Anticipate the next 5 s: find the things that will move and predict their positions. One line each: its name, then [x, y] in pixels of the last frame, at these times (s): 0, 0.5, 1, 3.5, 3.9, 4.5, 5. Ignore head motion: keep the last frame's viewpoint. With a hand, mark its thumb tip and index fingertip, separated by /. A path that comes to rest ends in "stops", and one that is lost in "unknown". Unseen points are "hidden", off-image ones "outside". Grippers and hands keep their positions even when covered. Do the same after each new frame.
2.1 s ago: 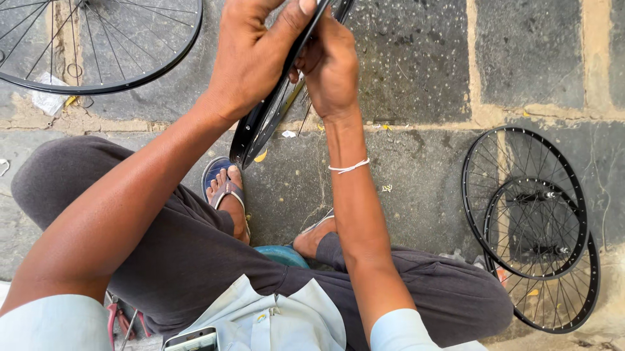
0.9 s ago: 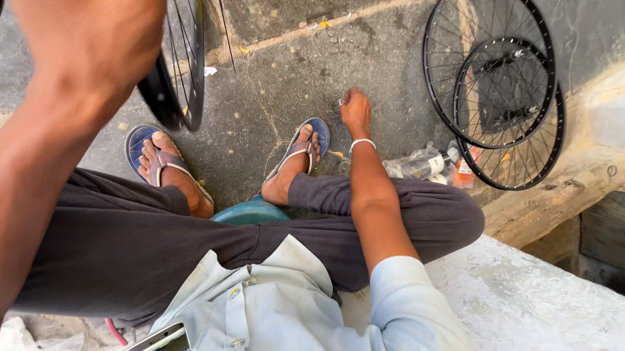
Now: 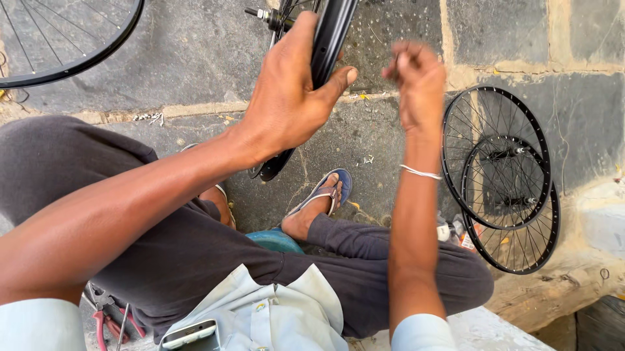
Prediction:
black spoked bicycle wheel: [308, 54] [280, 67] [275, 47] [326, 27] [321, 27] [288, 53] [285, 61]
left hand: [352, 71]/[317, 47] [336, 76]/[324, 34] outside/[246, 19] [248, 24]/[246, 52] [270, 28]/[257, 59] [203, 1]/[202, 28] [185, 1]/[191, 33]
right hand: [401, 69]/[397, 64] [331, 51]/[323, 30] [368, 35]/[360, 36] unknown

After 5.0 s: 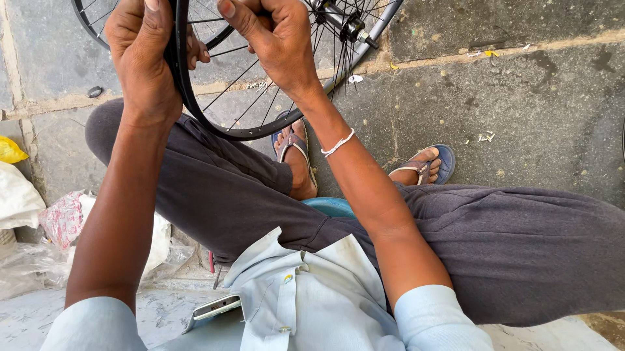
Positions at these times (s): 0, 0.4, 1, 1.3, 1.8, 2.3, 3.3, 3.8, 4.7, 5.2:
black spoked bicycle wheel: [283, 34] [283, 34] [277, 34] [280, 33] [277, 33] [281, 32] outside outside outside [300, 42]
left hand: [151, 0]/[181, 27] [149, 5]/[182, 28] [150, 4]/[180, 24] [155, 5]/[175, 18] [165, 3]/outside [186, 6]/outside outside [326, 25]/outside outside [311, 13]/outside
right hand: [227, 12]/[236, 31] [226, 16]/[234, 35] [228, 10]/[236, 33] [212, 16]/[207, 31] [219, 14]/[202, 14] [226, 19]/[213, 7] outside outside/[352, 1] [359, 7]/[370, 2] [368, 8]/outside

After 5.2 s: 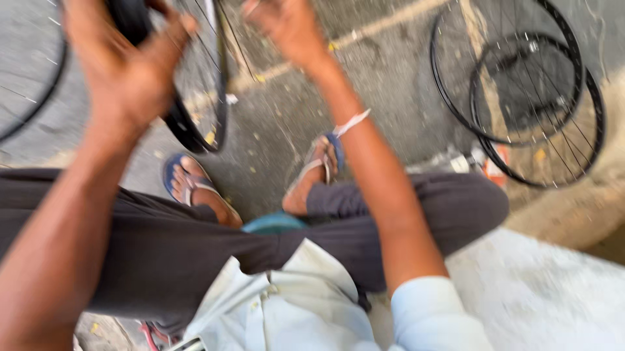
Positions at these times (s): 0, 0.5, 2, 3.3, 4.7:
black spoked bicycle wheel: [181, 54] hidden [159, 23] [167, 18] [117, 42]
right hand: [227, 19]/outside [346, 110]/[351, 111] [199, 35]/[191, 33] outside outside

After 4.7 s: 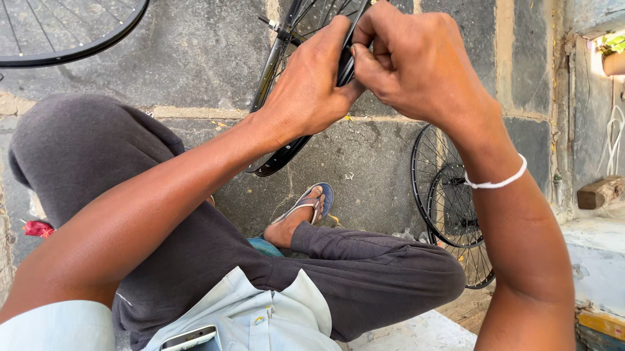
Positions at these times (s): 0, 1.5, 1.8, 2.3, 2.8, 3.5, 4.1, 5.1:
black spoked bicycle wheel: [312, 63] [320, 55] [319, 57] [327, 61] [329, 113] [366, 94] [338, 95] [340, 79]
left hand: [362, 72]/[347, 43] [341, 22]/outside [334, 20]/outside [347, 70]/[328, 33] [329, 90]/[319, 89] [391, 110]/[371, 91] [378, 113]/[366, 81] [355, 52]/[354, 41]
right hand: [358, 52]/[373, 47] [345, 37]/[326, 21] [342, 32]/[321, 15] [314, 61]/[319, 45] [381, 136]/[383, 136] [393, 94]/[390, 99] [380, 93]/[379, 80] [345, 79]/[338, 46]

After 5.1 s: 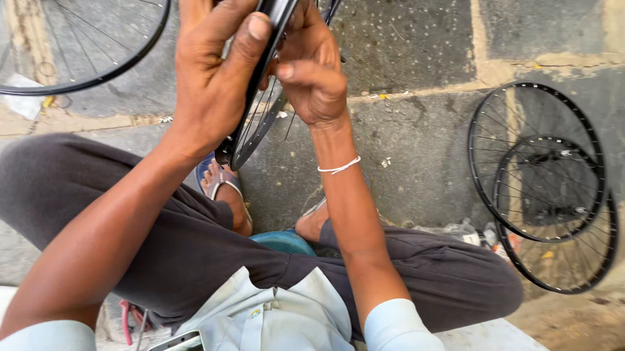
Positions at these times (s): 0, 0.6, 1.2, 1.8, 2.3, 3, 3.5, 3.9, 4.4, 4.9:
black spoked bicycle wheel: [273, 59] [308, 54] [296, 55] [311, 40] [311, 27] [315, 30] [296, 101] [302, 84] [299, 75] [259, 77]
left hand: [261, 22]/[273, 7] [256, 7]/[263, 17] [250, 9]/[252, 27] [330, 52]/[304, 8] [320, 55]/[292, 33] [330, 69]/[311, 29] [306, 72]/[287, 56] [316, 82]/[299, 55] [339, 83]/[316, 48] [332, 86]/[293, 29]
right hand: [286, 57]/[274, 16] [278, 32]/[254, 12] [273, 26]/[249, 16] [312, 37]/[318, 26] [319, 46]/[325, 43] [314, 69]/[323, 59] [416, 100]/[417, 97] [390, 147]/[394, 153] [400, 39]/[395, 40] [302, 47]/[307, 38]

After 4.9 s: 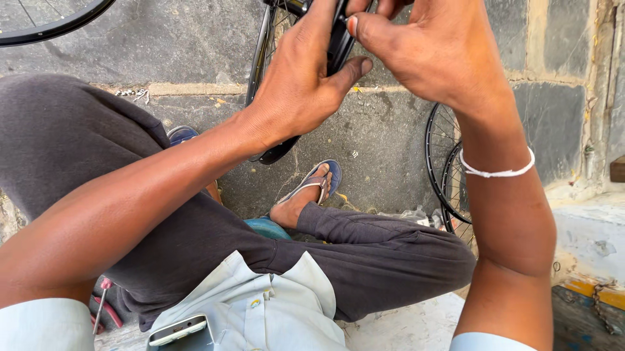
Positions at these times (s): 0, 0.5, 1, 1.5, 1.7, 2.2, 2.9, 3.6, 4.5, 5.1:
black spoked bicycle wheel: [303, 44] [291, 34] [309, 37] [312, 27] [310, 29] [309, 31] [321, 33] [317, 80] [322, 40] [297, 39]
left hand: [368, 65]/[348, 2] [355, 49]/outside outside outside outside outside [354, 56]/[328, 11] [331, 48]/[324, 58] [367, 70]/[335, 47] [356, 63]/[337, 32]
right hand: [356, 20]/[362, 12] [352, 21]/[348, 4] [340, 5]/outside [329, 4]/outside outside [329, 12]/outside [340, 36]/[346, 7] [387, 72]/[387, 79] [346, 136]/[349, 136] [345, 37]/outside

